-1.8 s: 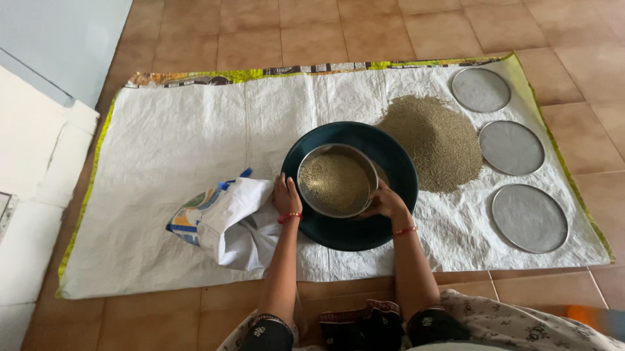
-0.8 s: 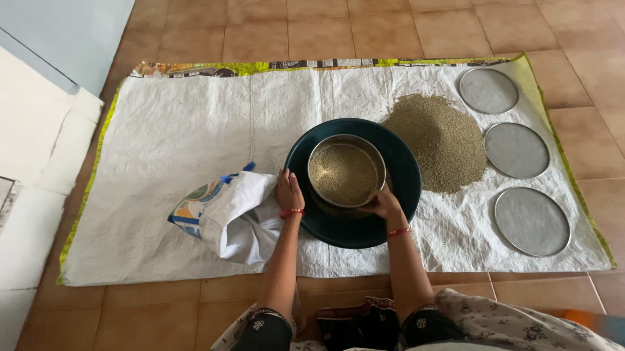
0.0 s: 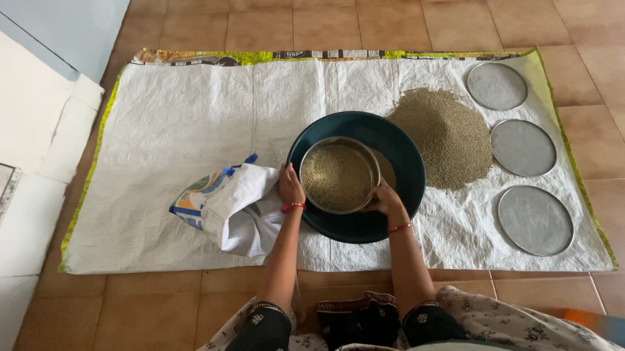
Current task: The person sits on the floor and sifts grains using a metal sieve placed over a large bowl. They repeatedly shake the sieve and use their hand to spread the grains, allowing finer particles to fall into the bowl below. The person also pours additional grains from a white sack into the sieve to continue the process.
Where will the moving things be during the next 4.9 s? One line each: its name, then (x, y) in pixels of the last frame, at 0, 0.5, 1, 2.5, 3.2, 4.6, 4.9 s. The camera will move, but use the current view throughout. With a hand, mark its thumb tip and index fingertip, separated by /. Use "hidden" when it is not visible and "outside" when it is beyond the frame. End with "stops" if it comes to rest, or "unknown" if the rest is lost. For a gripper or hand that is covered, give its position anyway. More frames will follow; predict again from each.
round metal sieve with tall rim: (340, 175) (338, 184) (336, 185) (347, 178) (345, 198) (353, 178) (353, 184)
left hand: (291, 169)/(290, 163) (285, 168)/(288, 163) (283, 170)/(288, 164) (285, 173)/(289, 169) (285, 171)/(290, 169) (315, 175)/(308, 163) (319, 176)/(312, 166)
right hand: (368, 194)/(371, 172) (369, 194)/(372, 175) (367, 196)/(370, 177) (374, 193)/(377, 178) (376, 206)/(373, 184) (386, 187)/(389, 164) (386, 166)/(392, 156)

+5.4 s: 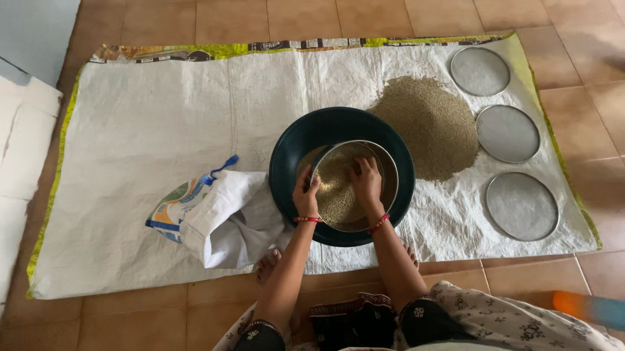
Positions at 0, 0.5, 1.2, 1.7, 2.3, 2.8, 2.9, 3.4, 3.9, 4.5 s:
round metal sieve with tall rim: (354, 186) (353, 188) (329, 173) (328, 173) (331, 175) (327, 174) (327, 174) (326, 172) (335, 177) (331, 175)
left hand: (317, 177)/(309, 167) (319, 179)/(310, 170) (292, 174)/(283, 167) (289, 174)/(282, 168) (293, 176)/(286, 169) (290, 176)/(283, 169) (290, 176)/(282, 169) (287, 175)/(281, 169) (296, 180)/(290, 174) (293, 180)/(287, 174)
right hand: (351, 170)/(357, 158) (352, 171)/(353, 163) (380, 163)/(384, 157) (351, 172)/(349, 163) (342, 179)/(342, 170) (356, 170)/(350, 165) (359, 170)/(353, 164) (385, 164)/(384, 154) (355, 183)/(356, 172) (347, 207)/(340, 209)

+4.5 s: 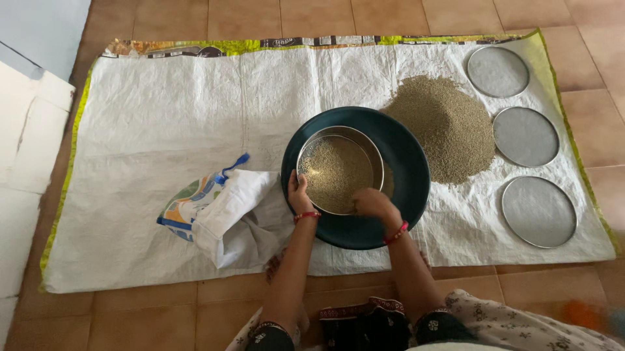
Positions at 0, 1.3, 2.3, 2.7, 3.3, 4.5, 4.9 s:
round metal sieve with tall rim: (340, 171) (346, 172) (356, 176) (351, 176) (351, 174) (358, 176) (364, 178)
left hand: (301, 175)/(296, 169) (310, 176)/(301, 170) (316, 179)/(310, 171) (309, 180)/(310, 173) (308, 182)/(323, 174) (323, 195)/(312, 171) (328, 197)/(316, 171)
right hand: (356, 203)/(349, 205) (350, 198)/(353, 188) (378, 176)/(373, 160) (410, 161)/(410, 156) (389, 159)/(392, 149) (387, 165)/(392, 153) (370, 175)/(376, 164)

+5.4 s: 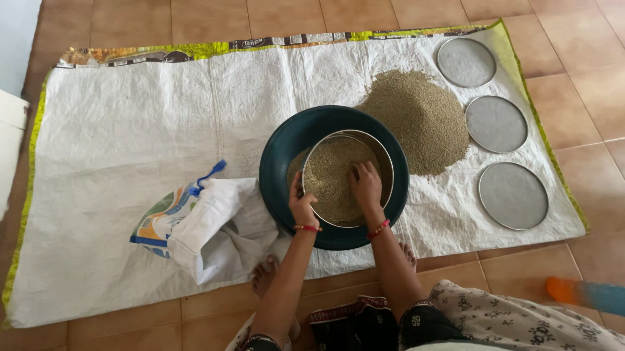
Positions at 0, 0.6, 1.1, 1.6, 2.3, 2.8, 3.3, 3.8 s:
round metal sieve with tall rim: (348, 178) (337, 172) (324, 166) (325, 170) (338, 176) stops
left hand: (313, 197)/(299, 172) (305, 195)/(290, 173) (294, 192)/(277, 172) (295, 194)/(278, 173) (307, 199)/(292, 177) stops
right hand: (352, 171)/(354, 164) (350, 167)/(349, 163) (369, 160)/(368, 155) (375, 161)/(373, 156) (351, 168)/(350, 165) (393, 151)/(388, 147) (368, 161)/(367, 156) (318, 194)/(314, 180)

